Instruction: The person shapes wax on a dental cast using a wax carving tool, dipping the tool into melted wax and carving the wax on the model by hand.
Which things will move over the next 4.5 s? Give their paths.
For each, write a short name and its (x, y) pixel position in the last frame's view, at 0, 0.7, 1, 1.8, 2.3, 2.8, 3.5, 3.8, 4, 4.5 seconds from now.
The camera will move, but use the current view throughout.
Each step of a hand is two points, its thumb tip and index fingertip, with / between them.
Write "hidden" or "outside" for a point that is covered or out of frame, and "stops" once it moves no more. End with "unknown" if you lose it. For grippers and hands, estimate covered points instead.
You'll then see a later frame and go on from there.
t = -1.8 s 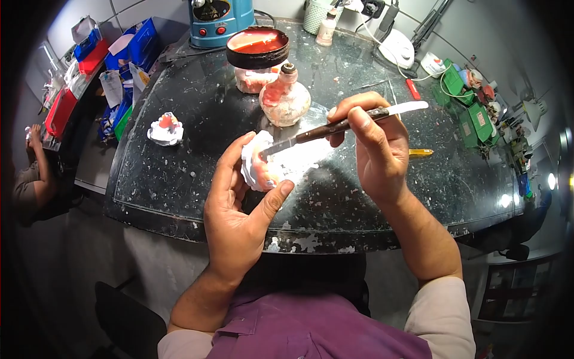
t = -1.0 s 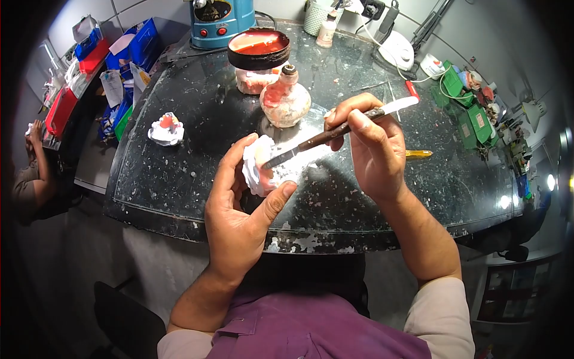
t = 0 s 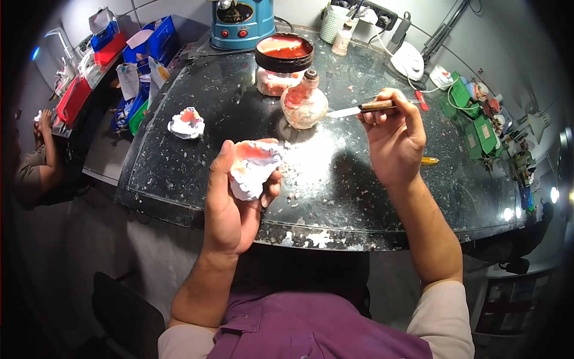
white dental cast with pink wax and teeth: (254, 167) (248, 156) (240, 168) (222, 208) (258, 169) (261, 166) (271, 160) (274, 169) (267, 163) (265, 166)
wooden-handled wax knife: (377, 106) (366, 37) (352, 32) (366, 88) (363, 83) (359, 81) (363, 106) (353, 126) (349, 132) (341, 132)
left hand: (219, 143)/(270, 142) (201, 145)/(256, 152) (204, 147)/(259, 141) (229, 162)/(233, 221) (222, 162)/(281, 140) (264, 188)/(256, 133) (253, 164)/(285, 150) (268, 168)/(284, 149) (260, 170)/(275, 142) (245, 170)/(274, 142)
right hand: (403, 97)/(384, 95) (378, 27)/(365, 29) (353, 22)/(343, 23) (389, 84)/(376, 83) (390, 84)/(377, 80) (388, 83)/(373, 77) (392, 101)/(377, 96) (381, 112)/(364, 110) (375, 114)/(360, 115) (361, 118)/(346, 120)

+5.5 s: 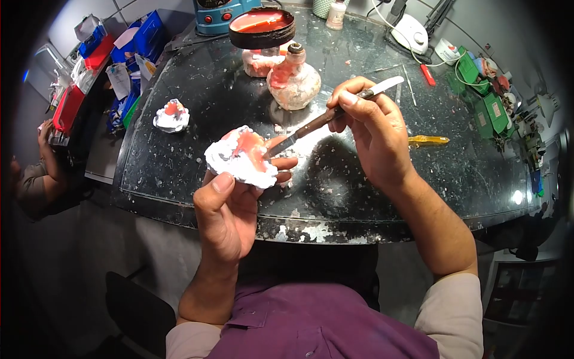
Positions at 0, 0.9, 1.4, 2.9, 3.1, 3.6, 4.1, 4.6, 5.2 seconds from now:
white dental cast with pink wax and teeth: (241, 158) (242, 157) (242, 151) (247, 151) (247, 151) (248, 149) (249, 149) (249, 150) (245, 147)
wooden-handled wax knife: (335, 113) (347, 9) (347, 55) (348, 121) (348, 123) (349, 122) (347, 121) (350, 123) (367, 9)
left hand: (216, 170)/(255, 131) (201, 149)/(260, 143) (193, 135)/(255, 147) (213, 155)/(241, 118) (220, 151)/(238, 118) (220, 144)/(241, 123) (218, 144)/(242, 124) (216, 143)/(242, 123) (209, 147)/(241, 118)
right hand: (351, 94)/(336, 100) outside (389, 53)/(363, 50) (368, 106)/(349, 108) (367, 107)/(348, 110) (367, 107)/(349, 109) (364, 107)/(346, 110) (371, 105)/(351, 111) outside

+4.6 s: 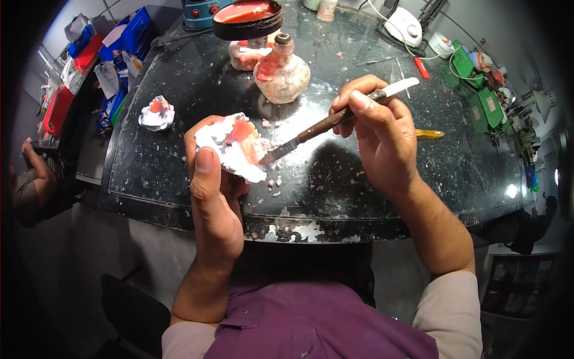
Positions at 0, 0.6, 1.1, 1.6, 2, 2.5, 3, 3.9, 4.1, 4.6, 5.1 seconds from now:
white dental cast with pink wax and teeth: (232, 147) (228, 144) (224, 146) (228, 150) (223, 156) (234, 139) (241, 157) (234, 131) (223, 138) (220, 136) (222, 150)
wooden-handled wax knife: (341, 116) outside (332, 21) (340, 97) (337, 99) (345, 81) (352, 68) (357, 53) (353, 56) (352, 67) (336, 111)
left hand: (196, 141)/(226, 118) (189, 145)/(225, 113) (180, 144)/(224, 123) (170, 148)/(231, 131) (167, 145)/(230, 136) (174, 140)/(230, 127) (184, 175)/(229, 121) (258, 162)/(239, 113) (260, 168)/(218, 114) (245, 167)/(214, 114) (264, 162)/(203, 120)
right hand: (363, 96)/(342, 103) outside (372, 17)/(349, 17) (373, 79)/(349, 82) (374, 80)/(348, 82) (383, 73)/(353, 71) (387, 66)/(358, 59) (393, 59)/(365, 47) (389, 57)/(361, 48) (400, 64)/(369, 54) (371, 92)/(343, 92)

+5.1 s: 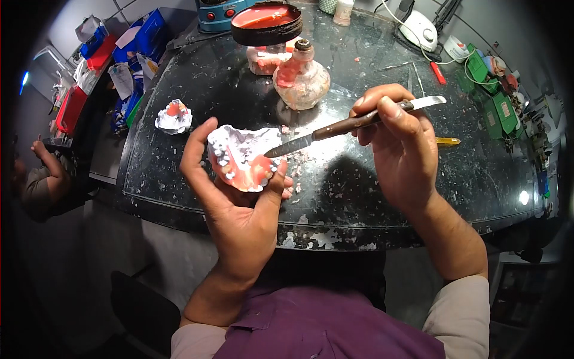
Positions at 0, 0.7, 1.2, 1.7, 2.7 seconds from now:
white dental cast with pink wax and teeth: (243, 158) (239, 167) (230, 163) (232, 161) (234, 161)
wooden-handled wax knife: (359, 122) (358, 137) (354, 138) (349, 139) (345, 145)
left hand: (285, 171)/(223, 127) (275, 171)/(214, 139) (274, 173)/(207, 141) (279, 169)/(207, 144) (281, 168)/(212, 144)
right hand: (394, 104)/(366, 103) (382, 124)/(360, 120) (374, 130)/(353, 123) (365, 133)/(347, 123) (357, 140)/(340, 133)

